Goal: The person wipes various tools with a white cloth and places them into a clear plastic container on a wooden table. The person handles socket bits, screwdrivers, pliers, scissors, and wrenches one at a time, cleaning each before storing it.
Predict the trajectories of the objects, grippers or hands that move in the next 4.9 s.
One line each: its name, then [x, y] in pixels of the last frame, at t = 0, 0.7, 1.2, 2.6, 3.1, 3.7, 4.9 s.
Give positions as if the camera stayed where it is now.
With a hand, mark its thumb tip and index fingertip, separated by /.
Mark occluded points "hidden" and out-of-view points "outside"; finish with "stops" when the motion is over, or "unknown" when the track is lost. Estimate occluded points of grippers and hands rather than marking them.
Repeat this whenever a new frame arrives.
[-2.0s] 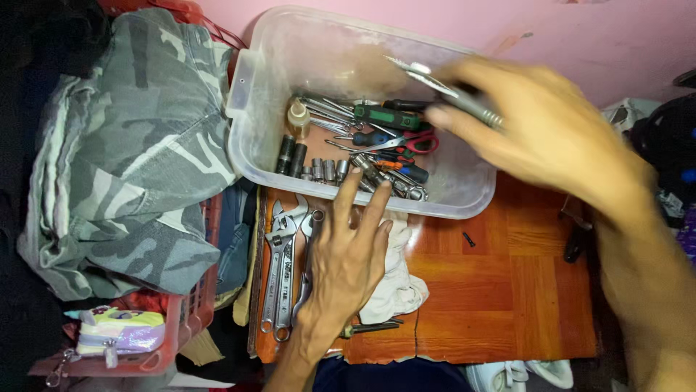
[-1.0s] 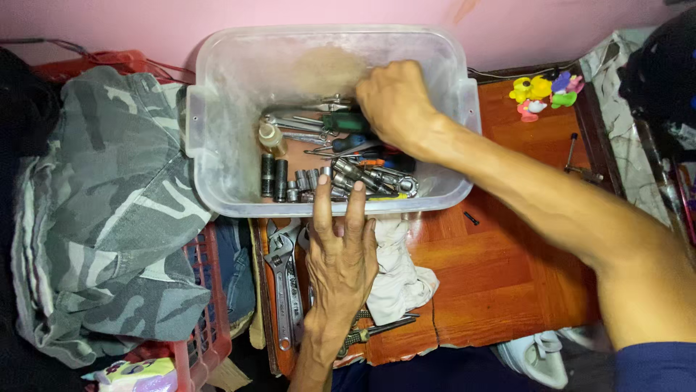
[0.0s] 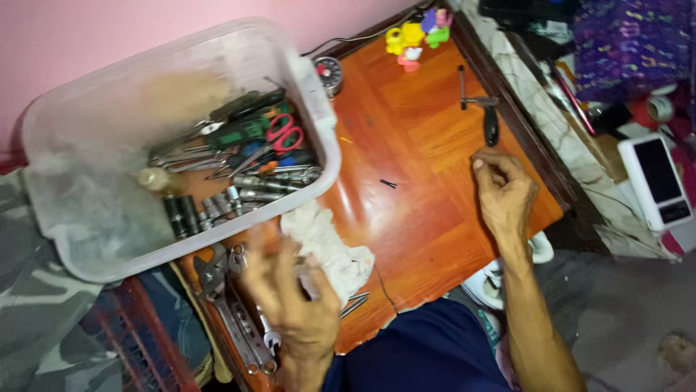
clear plastic container: [183, 150] [183, 150] [183, 150] [183, 150] [183, 150] [175, 160] [210, 166]
black-handled chain breaker tool: [487, 114] [458, 148] [405, 208] [407, 229] [418, 185] [201, 141] [206, 145]
white cloth: [329, 250] [329, 250] [329, 250] [349, 240] [340, 248] [403, 180] [403, 180]
left hand: [309, 254]/[289, 232] [382, 252]/[381, 237] [376, 248]/[367, 234] [363, 240]/[354, 229] [301, 244]/[286, 227] [207, 244]/[164, 230] [272, 269]/[253, 249]
right hand: [477, 161]/[477, 155] [471, 163]/[476, 156] [423, 229]/[415, 204] [382, 242]/[375, 227] [420, 201]/[416, 181] [192, 144]/[179, 135] [339, 200]/[332, 191]

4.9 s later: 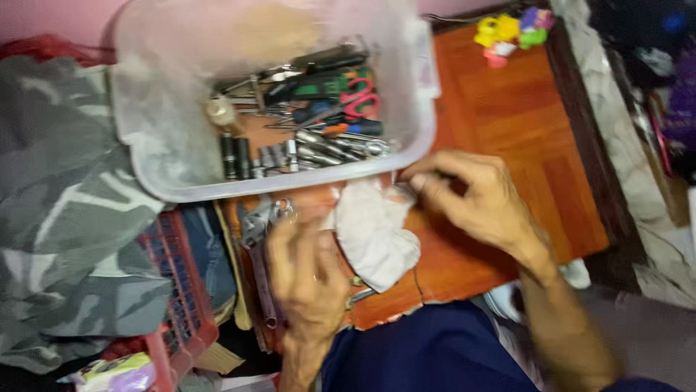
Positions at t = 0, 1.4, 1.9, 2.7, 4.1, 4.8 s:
bunch of T-handle hex keys: [359, 290] [359, 290] [340, 294] [354, 252] [365, 221] [299, 90]
small black screw: hidden [384, 197] [341, 202] stops
left hand: [332, 231]/[322, 205] [292, 272]/[294, 260] [295, 281]/[293, 286] [304, 284]/[304, 277] [295, 253]/[275, 221] [250, 180]/[220, 163]
right hand: [419, 182]/[413, 171] [391, 204]/[390, 189] [360, 321]/[351, 279] [366, 270]/[370, 257] [390, 243]/[375, 227] [317, 96]/[334, 88]

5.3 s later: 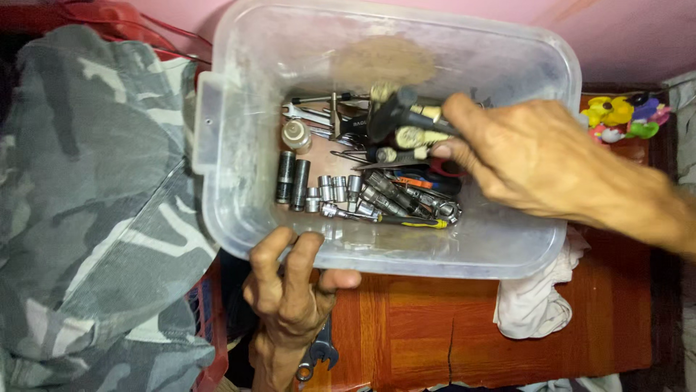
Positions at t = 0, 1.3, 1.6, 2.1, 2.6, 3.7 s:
clear plastic container: [389, 139] [392, 140] [390, 136] [387, 148] [395, 172] [421, 182]
bunch of T-handle hex keys: [405, 125] [402, 200] [400, 199] [425, 234] stops
left hand: [358, 273]/[313, 233] [356, 277]/[312, 237] [357, 273]/[313, 234] [357, 279]/[322, 253] [376, 322]/[338, 303] [282, 369]/[271, 374]
right hand: [436, 153]/[466, 137] [451, 215]/[438, 191] [453, 213]/[460, 199] [473, 301]/[465, 250] [511, 323]/[505, 296] [345, 350]/[360, 342]

